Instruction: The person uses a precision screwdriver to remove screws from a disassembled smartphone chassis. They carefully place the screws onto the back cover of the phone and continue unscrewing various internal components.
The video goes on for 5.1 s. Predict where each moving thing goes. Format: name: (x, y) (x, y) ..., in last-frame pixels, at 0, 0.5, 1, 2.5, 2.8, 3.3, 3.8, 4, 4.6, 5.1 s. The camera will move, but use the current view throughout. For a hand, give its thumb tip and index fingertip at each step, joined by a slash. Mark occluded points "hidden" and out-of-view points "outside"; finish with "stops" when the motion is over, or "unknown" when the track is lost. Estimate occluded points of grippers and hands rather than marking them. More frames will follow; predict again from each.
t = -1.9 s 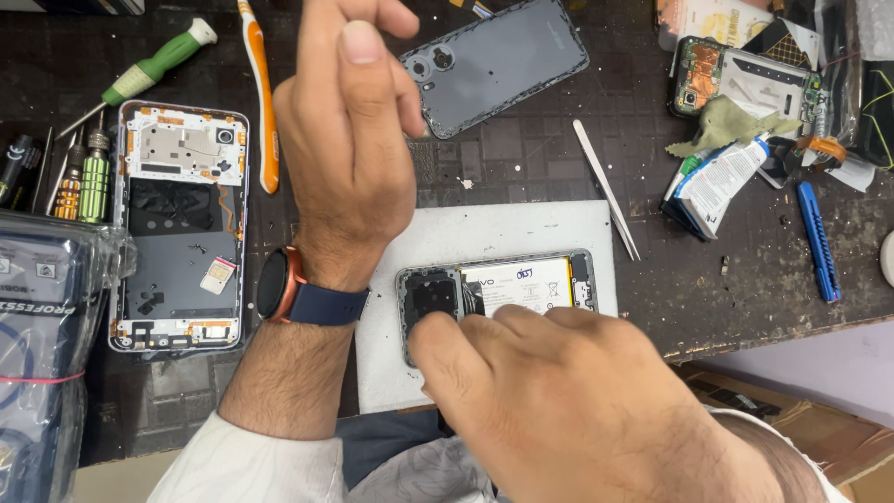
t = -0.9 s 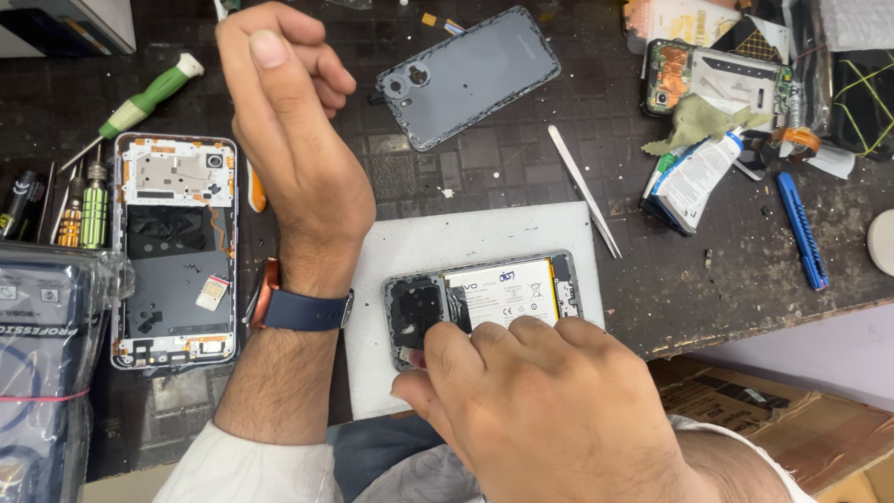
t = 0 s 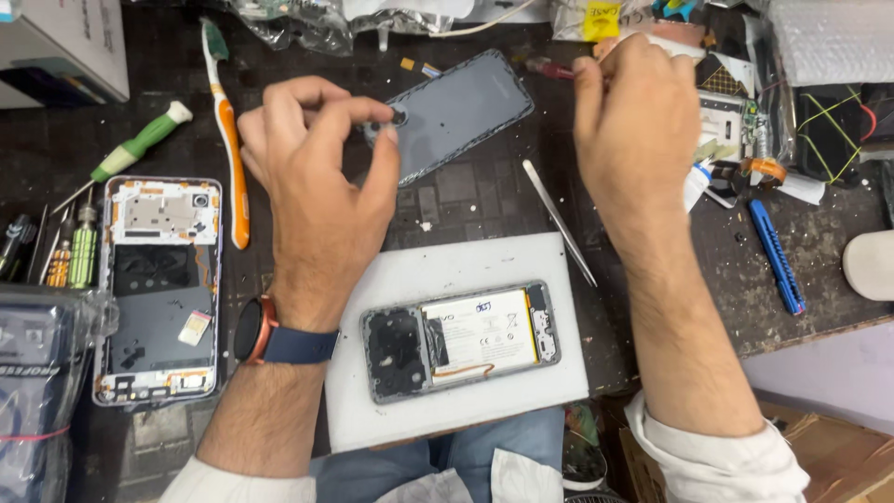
gray phone back cover: (451, 116) (442, 110) (461, 123) (535, 50) (456, 97) (187, 80) (169, 89) (173, 93) (170, 107) (174, 121)
pink precision screwdriver: (562, 71) (532, 67) (525, 106) (525, 106) (527, 99) (529, 93) (458, 99) (425, 127) stops
left hand: (393, 139)/(383, 122) (423, 179)/(365, 108) (423, 156)/(401, 138) (256, 97)/(258, 76) (372, 120)/(362, 111) (138, 112)/(152, 88) (114, 117)/(134, 89) (116, 120)/(142, 95) (135, 129)/(150, 101) (142, 143)/(167, 114)
right hand: (584, 62)/(603, 78) (539, 96)/(566, 79) (520, 102)/(540, 66) (614, 55)/(625, 50) (559, 74)/(554, 78) (557, 116)/(564, 87) (508, 96)/(518, 97) (465, 129)/(480, 121) (457, 131)/(460, 120) (458, 127)/(464, 118)

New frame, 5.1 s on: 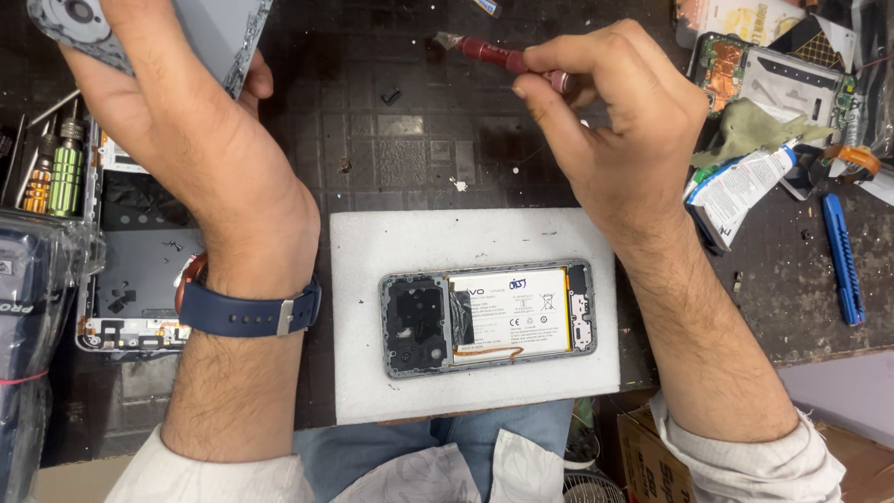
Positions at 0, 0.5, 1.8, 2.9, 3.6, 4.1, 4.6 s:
gray phone back cover: (189, 17) (192, 32) (270, 46) (279, 38) (277, 43) (293, 42) (290, 40)
pink precision screwdriver: (511, 59) (528, 40) hidden hidden hidden (792, 142) (683, 265)
left hand: (148, 36)/(181, 5) (152, 39)/(166, 2) (211, 3)/(235, 15) (224, 7)/(249, 8) (229, 12)/(253, 16) (248, 21)/(260, 6) (249, 29)/(259, 3)
right hand: (527, 74)/(540, 62) (566, 49)/(586, 41) (777, 6)/(772, 47) (791, 3)/outside (823, 10)/(810, 17) (768, 150)/(868, 95) (656, 265)/(758, 223)

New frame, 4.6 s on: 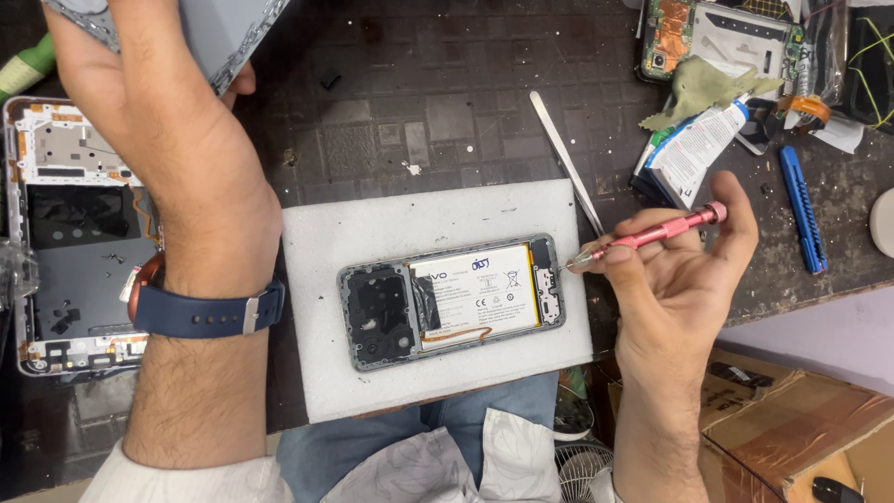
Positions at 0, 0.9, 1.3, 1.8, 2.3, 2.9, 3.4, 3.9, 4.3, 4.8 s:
gray phone back cover: (203, 22) (195, 22) (195, 30) (210, 46) (214, 53) (208, 58) (209, 60) (203, 67) stops
pink precision screwdriver: (650, 235) (648, 249) (634, 263) (633, 269) (638, 273) (643, 274) (643, 275) (644, 279) (643, 276) (646, 283)
left hand: (150, 11)/outside (146, 21)/outside (144, 22)/outside (150, 30)/(166, 9) (153, 40)/(170, 23) (149, 41)/(201, 46) (152, 48)/(204, 53) (148, 51)/(204, 67) (152, 56)/(210, 69) (153, 60)/(215, 65)
right hand: (621, 237)/(720, 186) (612, 260)/(705, 194) (600, 279)/(689, 191) (591, 289)/(686, 204) (595, 288)/(694, 214) (598, 288)/(710, 204) (597, 290)/(706, 206) (598, 294)/(714, 210) (598, 290)/(711, 207) (587, 296)/(711, 225)

